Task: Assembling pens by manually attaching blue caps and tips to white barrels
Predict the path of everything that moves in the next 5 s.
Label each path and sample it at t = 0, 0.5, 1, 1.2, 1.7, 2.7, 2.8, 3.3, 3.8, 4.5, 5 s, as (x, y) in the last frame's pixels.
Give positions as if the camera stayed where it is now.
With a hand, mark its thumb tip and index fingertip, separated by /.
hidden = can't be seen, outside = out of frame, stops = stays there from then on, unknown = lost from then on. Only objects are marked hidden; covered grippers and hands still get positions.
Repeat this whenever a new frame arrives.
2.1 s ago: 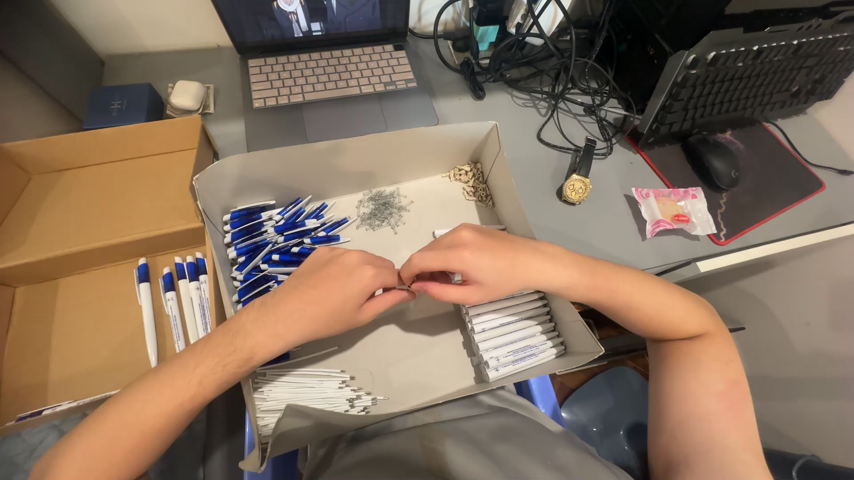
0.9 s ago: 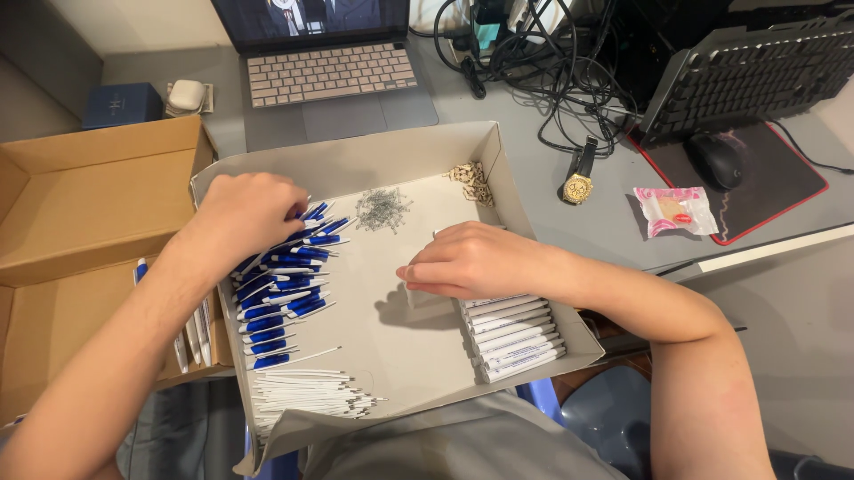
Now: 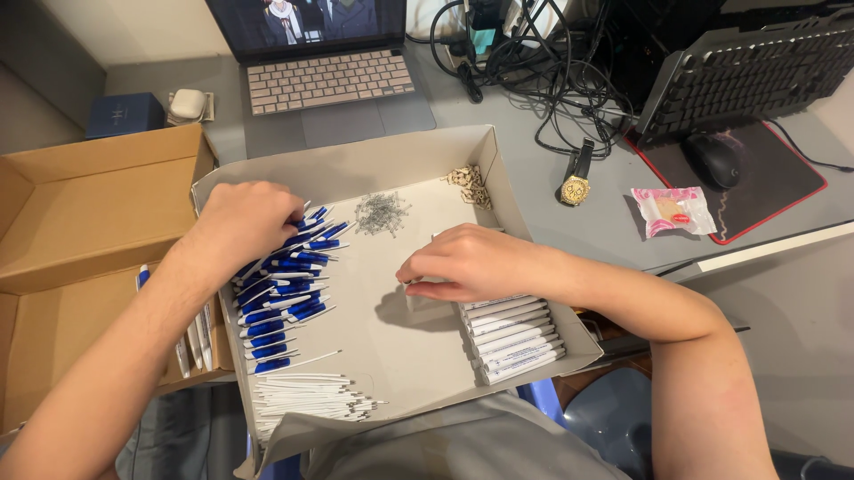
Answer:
blue pen cap with white clip: hidden (322, 229) (362, 262) (366, 266) (377, 270) (394, 276) (396, 277) (394, 270) (393, 271) (399, 274) (391, 278)
left hand: (290, 232)/(289, 224) (317, 240)/(318, 228) (353, 263)/(348, 263) (366, 272)/(353, 260) (374, 274)/(363, 268) (391, 278)/(373, 284) (394, 281)/(377, 287) (393, 272)/(382, 273) (386, 274)/(381, 275) (395, 276)/(391, 274) (395, 279)/(397, 276)
right hand: (411, 289)/(409, 284) (410, 296)/(409, 288) (408, 297)/(405, 297) (412, 279)/(407, 278) (411, 274)/(404, 268) (408, 284)/(407, 279) (409, 285)/(410, 281) (406, 271)/(401, 268) (416, 270)/(401, 255) (416, 274)/(434, 269) (421, 278)/(430, 271)

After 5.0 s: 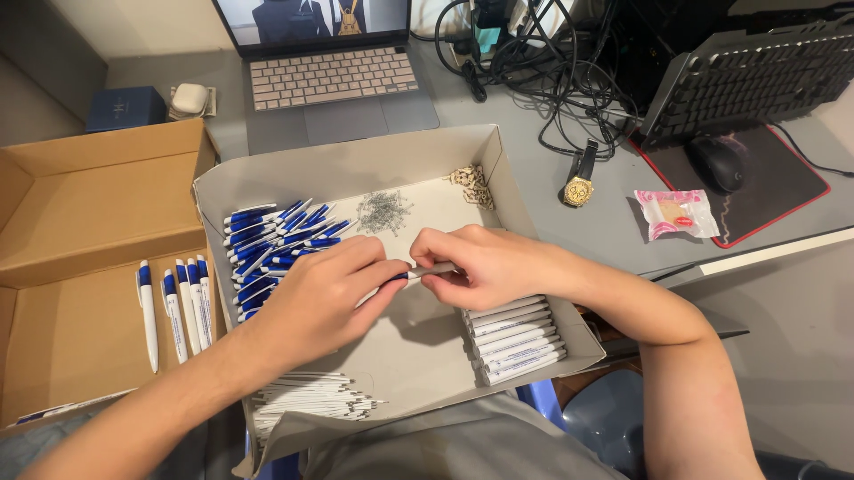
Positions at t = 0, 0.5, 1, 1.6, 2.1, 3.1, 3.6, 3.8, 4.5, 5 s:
white pen barrel: (440, 269) (423, 264) (416, 277) (420, 281) (423, 280) (428, 289) stops
blue pen cap with white clip: (395, 277) (347, 280) (344, 292) (350, 297) (354, 295) (361, 304) stops
left hand: (399, 279)/(401, 276) (357, 277)/(369, 274) (356, 298)/(365, 282) (358, 311)/(334, 309) (354, 306)/(359, 291) (369, 317)/(371, 302) (369, 321)/(374, 308) (370, 322)/(387, 294) (366, 314)/(381, 302) (369, 316)/(382, 303)
right hand: (425, 278)/(434, 271) (443, 271)/(415, 250) (459, 276)/(445, 270) (462, 276)/(448, 271) (463, 280)/(453, 279) (467, 284)/(464, 289) (469, 280)/(474, 297) (466, 277)/(482, 296) (458, 296)/(458, 299) (458, 295)/(476, 306)

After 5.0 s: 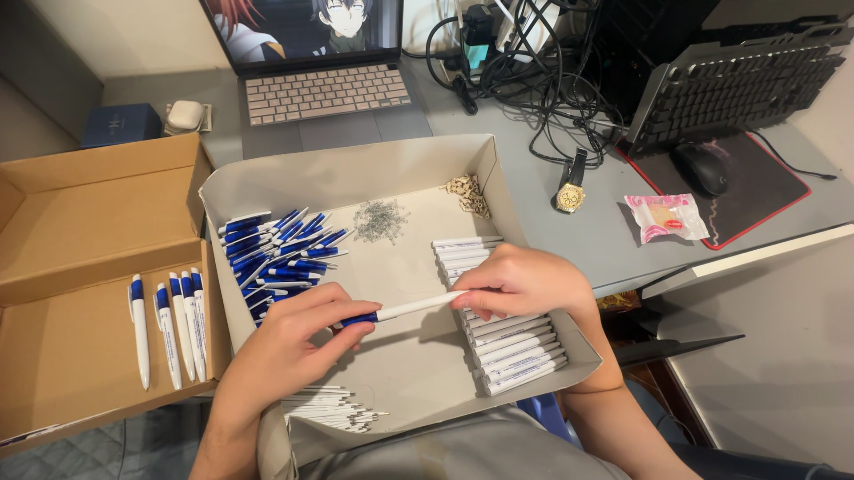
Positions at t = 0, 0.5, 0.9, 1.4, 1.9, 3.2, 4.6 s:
right hand: (457, 304)/(475, 315) (458, 300)/(468, 318) (460, 307)/(451, 293) (456, 298)/(471, 309) (459, 297)/(480, 316) (458, 300)/(479, 311) (458, 299)/(456, 304)

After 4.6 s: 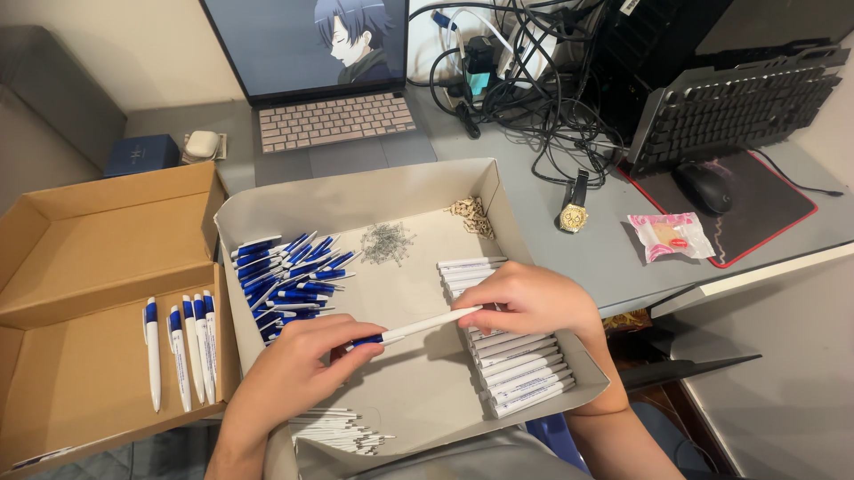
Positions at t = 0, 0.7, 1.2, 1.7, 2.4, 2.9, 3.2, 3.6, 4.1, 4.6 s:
right hand: (462, 320)/(460, 324) (464, 321)/(485, 334) (464, 320)/(494, 338) (463, 319)/(483, 331) (465, 317)/(453, 315) (462, 322)/(473, 327) (463, 324)/(482, 332) (465, 321)/(494, 338) (465, 321)/(496, 339) (463, 321)/(467, 330)

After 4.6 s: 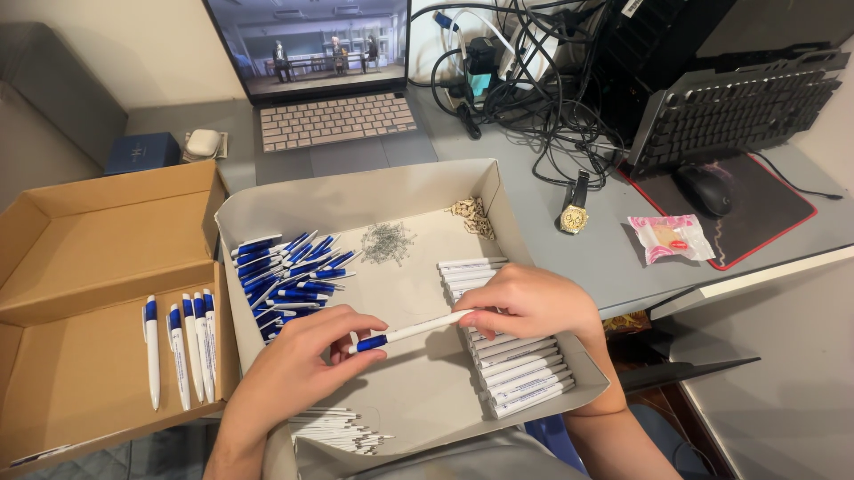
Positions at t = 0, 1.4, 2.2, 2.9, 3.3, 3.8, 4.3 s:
right hand: (463, 321)/(466, 330) (462, 326)/(491, 330) (466, 322)/(494, 342) (462, 319)/(460, 323) (461, 320)/(466, 323) (463, 327)/(485, 332) (464, 327)/(497, 341)

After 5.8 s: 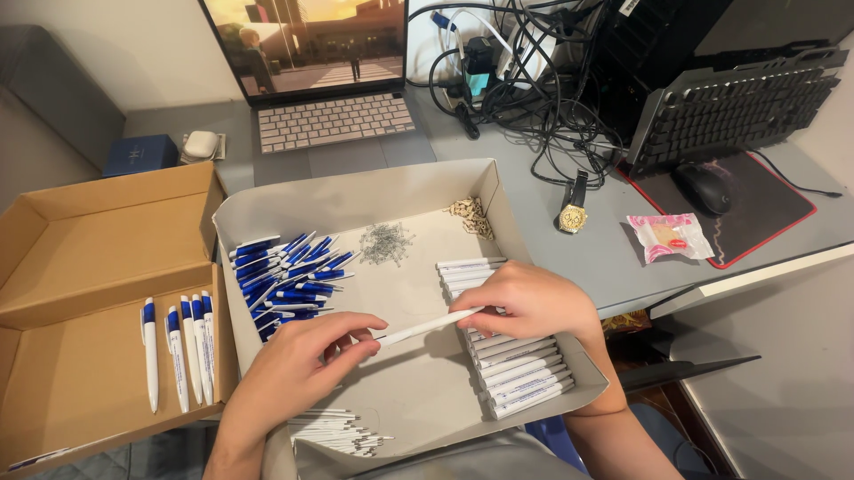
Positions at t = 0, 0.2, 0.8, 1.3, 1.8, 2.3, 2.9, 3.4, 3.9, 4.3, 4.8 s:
white pen barrel: (434, 324) (431, 326) (432, 330) (432, 327) (262, 336) (78, 383) (79, 385) (102, 393) (144, 381) (152, 377) (152, 377)
blue pen cap with white clip: (375, 340) (375, 341) (372, 343) (365, 340) (157, 339) (5, 314) (67, 299) (107, 312) (150, 313) (158, 316) (158, 316)
left hand: (372, 348)/(384, 333) (373, 350)/(381, 331) (376, 355)/(382, 332) (372, 351)/(378, 338) (188, 347)/(163, 324) (10, 313)/(24, 320) (80, 288)/(79, 275) (125, 315)/(119, 296) (158, 321)/(145, 304) (154, 296)/(146, 283) (317, 438)/(308, 414)
right hand: (461, 320)/(458, 324) (461, 321)/(467, 330) (462, 330)/(491, 335) (463, 333)/(462, 330) (476, 302)/(485, 312) (478, 305)/(480, 319) (479, 309)/(480, 320) (482, 305)/(490, 319) (487, 305)/(484, 326) (493, 310)/(474, 330) (504, 306)/(478, 329)

